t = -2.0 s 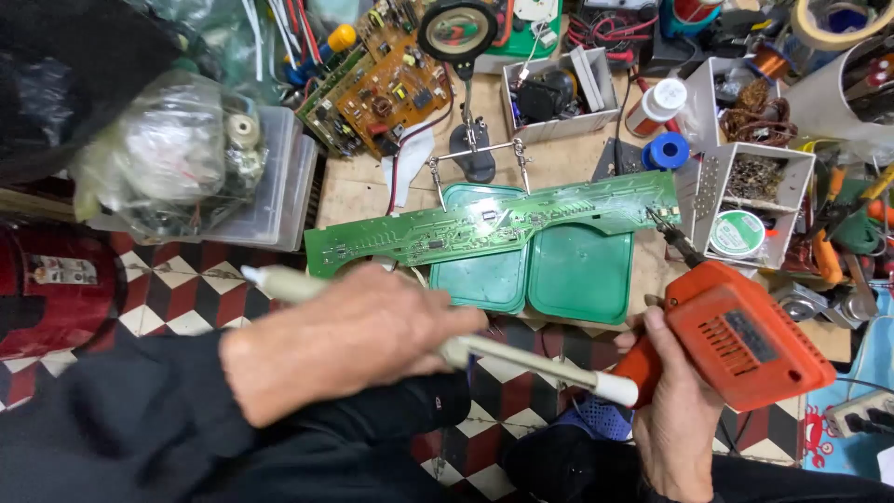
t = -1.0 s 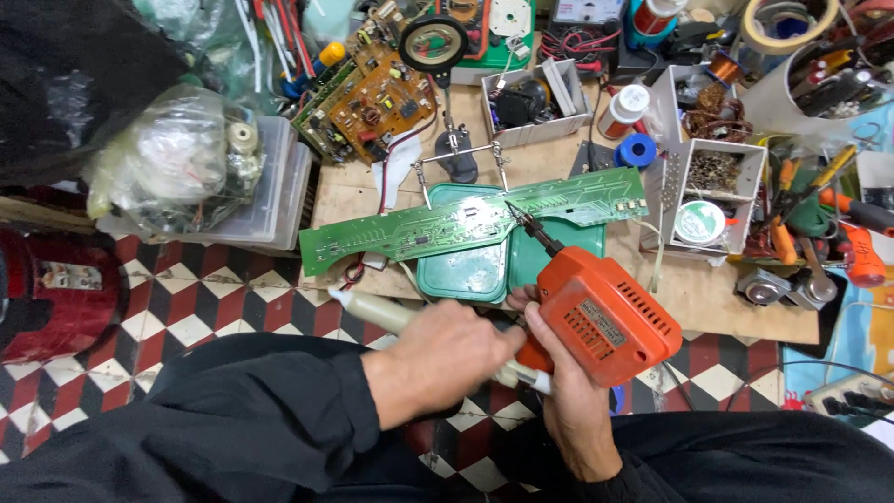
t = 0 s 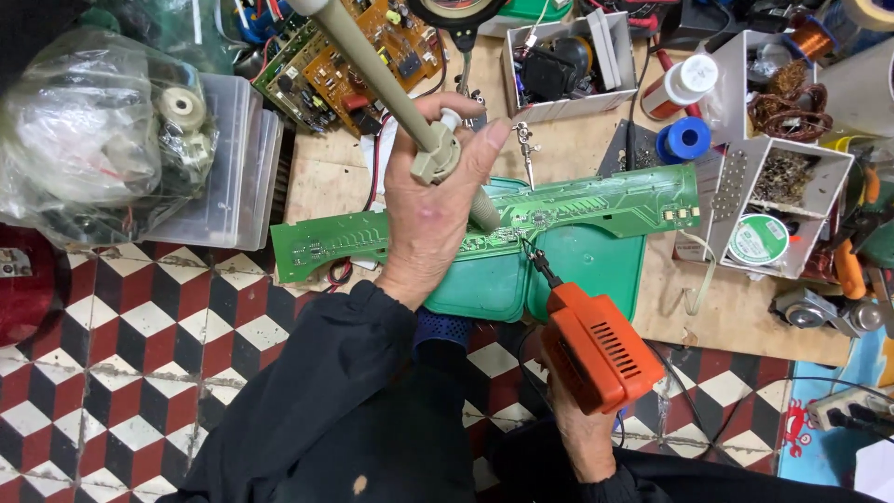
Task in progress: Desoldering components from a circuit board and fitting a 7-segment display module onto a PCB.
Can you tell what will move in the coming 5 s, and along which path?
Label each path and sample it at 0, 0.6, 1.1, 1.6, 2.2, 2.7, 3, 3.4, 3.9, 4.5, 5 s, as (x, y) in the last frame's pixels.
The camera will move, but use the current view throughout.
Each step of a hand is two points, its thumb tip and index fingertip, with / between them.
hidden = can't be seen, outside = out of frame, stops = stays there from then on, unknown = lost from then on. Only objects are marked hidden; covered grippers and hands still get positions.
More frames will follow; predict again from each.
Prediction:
beige desoldering pump: (430, 148) (443, 159) (439, 160) (438, 161) (441, 163) (442, 158) (451, 143) (466, 140) (468, 136) (508, 123) (536, 92)
left hand: (499, 139)/(474, 115) (512, 150)/(487, 124) (508, 148)/(483, 123) (507, 147)/(481, 125) (510, 150)/(483, 123) (507, 147)/(482, 120) (519, 127)/(487, 95) (534, 126)/(504, 94) (533, 123)/(505, 94) (570, 119)/(545, 90) (597, 92)/(569, 70)
right hand: (549, 342)/(581, 309) (546, 337)/(564, 305) (545, 335)/(567, 302) (543, 335)/(566, 305) (541, 331)/(566, 305) (539, 331)/(561, 307) (538, 330)/(565, 305) (542, 338)/(573, 307) stops

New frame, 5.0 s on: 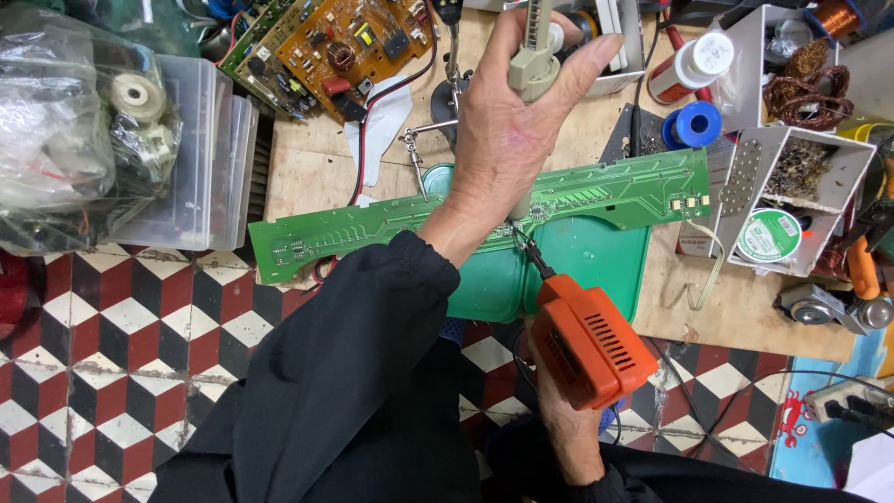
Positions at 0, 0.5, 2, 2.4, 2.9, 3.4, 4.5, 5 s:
orange soldering gun: (591, 341) (590, 342) (849, 500) outside outside (820, 415) (747, 302) (741, 314)
beige desoldering pump: (534, 70) (538, 78) (357, 298) (359, 308) (363, 327) (370, 356) hidden (282, 353)
long green and orange circuit board: (531, 207) (531, 207) (531, 207) (531, 207) (531, 207) (494, 211) (510, 221) (485, 210)
left hand: (604, 69)/(572, 43) (610, 79)/(568, 55) (354, 332)/(361, 312) (340, 291)/(342, 275) (414, 293)/(398, 268) (477, 273)/(472, 182) (541, 248)/(574, 213) (282, 376)/(260, 346)
right hand: (534, 335)/(569, 304) (535, 336)/(569, 303) (738, 433)/(742, 416) (815, 478)/outside outside (764, 400)/(736, 415) (699, 322)/(737, 362) (735, 326)/(761, 334)

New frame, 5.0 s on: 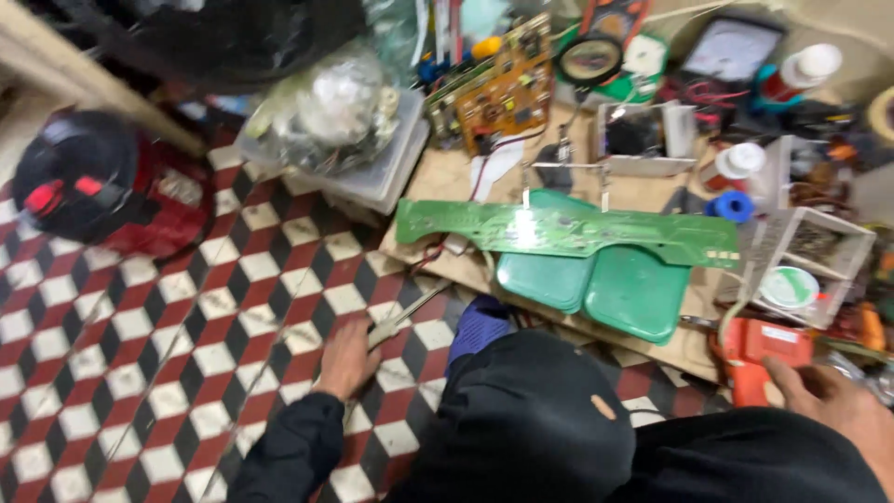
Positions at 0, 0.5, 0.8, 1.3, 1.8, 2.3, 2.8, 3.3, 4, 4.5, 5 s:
beige desoldering pump: (383, 330) (303, 347) (379, 186) (502, 27) (559, 56) (549, 157) stops
blue desoldering pump with yellow cap: (450, 73) (450, 73) (450, 73) (450, 73) (450, 73) (448, 65) (504, 29) (499, 16) (427, 26) (412, 170) (363, 336)
left hand: (376, 350)/(368, 319) (298, 380)/(285, 361) (379, 234)/(357, 185) (485, 88)/(482, 30) (531, 104)/(535, 62) (517, 64)/(512, 27) (526, 24)/(527, 6) (541, 9)/outside outside (297, 193)/(299, 195) (282, 400)/(289, 397)
right hand: (772, 364)/(796, 382) (763, 336)/(765, 337) (750, 300)/(755, 296) (732, 320)/(743, 312) (714, 316)/(734, 312) (719, 316)/(731, 319) (694, 311)/(707, 310) (685, 309)/(701, 306) (708, 312)/(717, 313) (688, 313)/(686, 303) (729, 338)/(729, 323)

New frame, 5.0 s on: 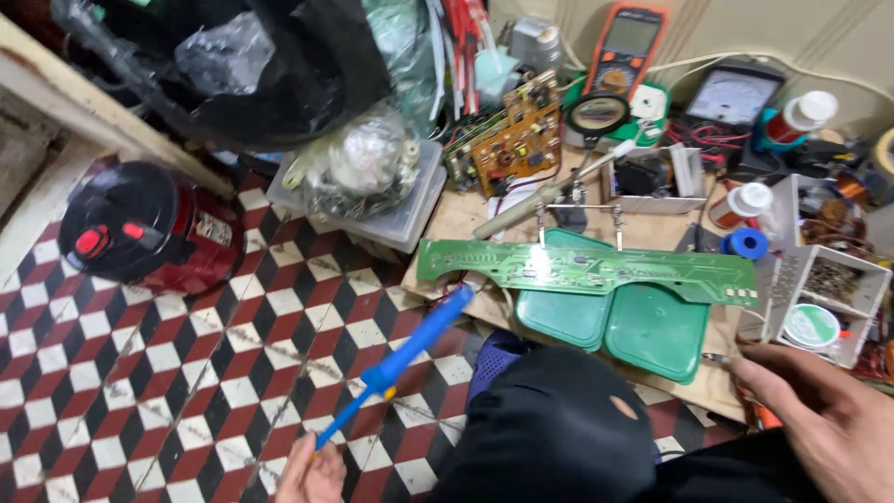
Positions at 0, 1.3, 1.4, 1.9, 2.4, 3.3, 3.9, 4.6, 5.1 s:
long green and orange circuit board: (583, 270) (600, 274) (601, 276) (599, 277) (603, 280) (590, 275) (588, 279) (612, 287) (621, 277)
blue desoldering pump with yellow cap: (383, 374) (455, 252) stops
left hand: (306, 440)/(314, 437) (585, 308)/(590, 254) (588, 306)/(600, 248) (591, 306)/(602, 250) (588, 305)/(600, 257) (561, 237)/(545, 248) (563, 251)/(548, 259) (618, 320)/(614, 263) (596, 307)/(615, 263)
right hand: (742, 372)/(741, 358) (679, 350)/(666, 342) (659, 335)/(643, 331) (640, 329)/(631, 327) (653, 306)/(641, 308) (624, 239)/(625, 236) (627, 241)/(632, 237) (628, 236)/(637, 232) (748, 324)/(736, 308)

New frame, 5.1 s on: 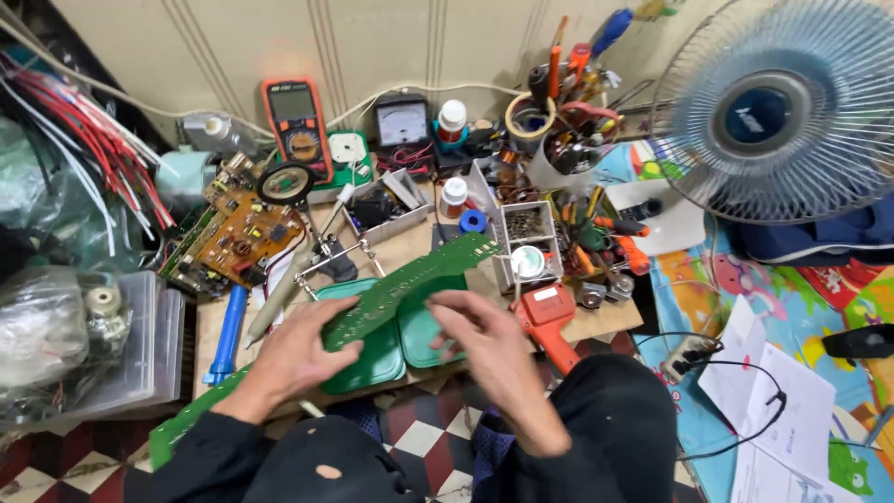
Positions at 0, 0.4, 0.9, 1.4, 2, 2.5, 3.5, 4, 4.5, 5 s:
long green and orange circuit board: (356, 316) (255, 286) (156, 196) (249, 303) (242, 323) (276, 333) (259, 386) (290, 389) (317, 388) (293, 397)
looped metal wire pick: hidden hidden hidden hidden hidden hidden (243, 466) (254, 455) (272, 441) (261, 447)
7-segment display module: hidden hidden hidden (236, 290) (232, 310) (239, 312) (232, 368) (265, 369) (301, 370) (264, 377)
left hand: (356, 352)/(355, 302) (277, 334)/(304, 262) (181, 275)/(168, 201) (253, 339)/(264, 283) (246, 335)/(264, 292) (219, 350)/(258, 300) (221, 398)/(256, 379) (257, 397)/(287, 381) (301, 402)/(322, 392) (256, 397)/(290, 382)
right hand: (435, 312)/(432, 299) (668, 259)/(652, 265) (652, 249)/(649, 244) (623, 247)/(622, 241) (632, 243)/(635, 241) unknown

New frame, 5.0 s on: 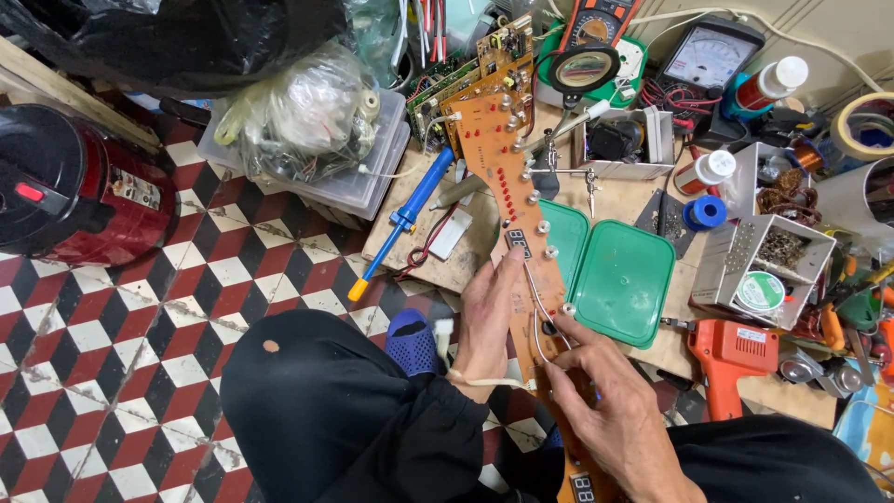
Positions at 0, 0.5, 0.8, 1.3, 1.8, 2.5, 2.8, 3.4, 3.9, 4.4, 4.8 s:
looped metal wire pick: (536, 307) (541, 296) (601, 356) (650, 283) (647, 263) stops
7-segment display module: (518, 243) (515, 247) (507, 244) (516, 253) (527, 257) (618, 282) (605, 292) hidden hidden hidden hidden
left hand: (511, 256)/(529, 261) (506, 260)/(521, 252) (500, 258)/(505, 250) (520, 251)/(492, 260) (516, 276)/(514, 258) (531, 263)/(510, 263) (535, 262)/(513, 258) (527, 273)/(509, 268) (531, 283)/(519, 272) (537, 274)/(517, 268) (537, 276)/(520, 269)
right hand: (551, 379)/(560, 381) (554, 377)/(566, 376) (613, 413)/(621, 412) (637, 311)/(643, 309) (516, 269)/(530, 248) (614, 289)/(624, 277) (611, 298)/(615, 289) (550, 265)/(548, 252) (548, 261)/(548, 257) (548, 266)/(551, 265) (540, 266)/(542, 265)

